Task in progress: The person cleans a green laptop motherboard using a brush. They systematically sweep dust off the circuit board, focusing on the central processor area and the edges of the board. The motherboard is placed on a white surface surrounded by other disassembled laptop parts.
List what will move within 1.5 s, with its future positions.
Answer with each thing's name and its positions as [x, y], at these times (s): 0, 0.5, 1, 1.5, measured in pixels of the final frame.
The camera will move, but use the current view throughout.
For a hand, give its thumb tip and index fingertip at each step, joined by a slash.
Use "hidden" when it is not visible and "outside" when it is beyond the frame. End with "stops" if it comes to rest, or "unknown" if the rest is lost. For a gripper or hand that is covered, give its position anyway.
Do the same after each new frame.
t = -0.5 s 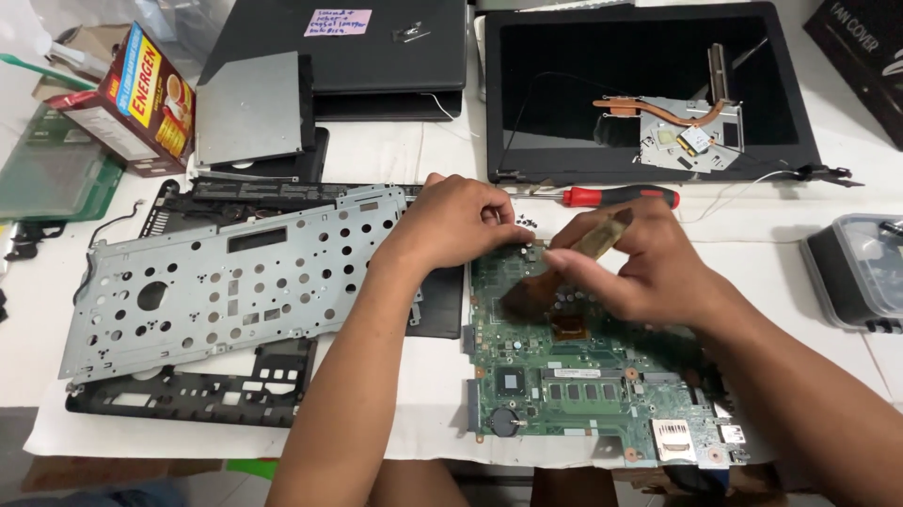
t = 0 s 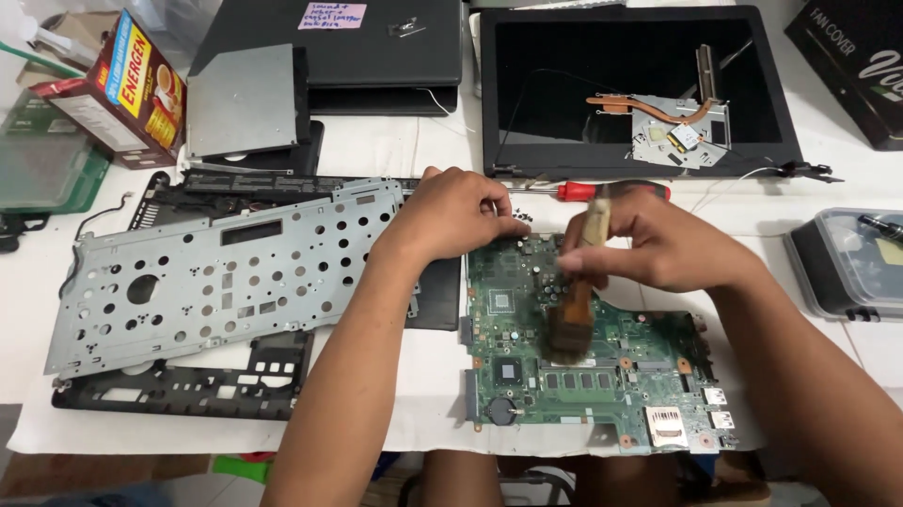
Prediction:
wooden-handled paint brush: [581, 282] [581, 261] [594, 243] [603, 271]
right hand: [560, 255]/[574, 274] [568, 243]/[577, 262] [574, 204]/[585, 231] [571, 243]/[590, 268]

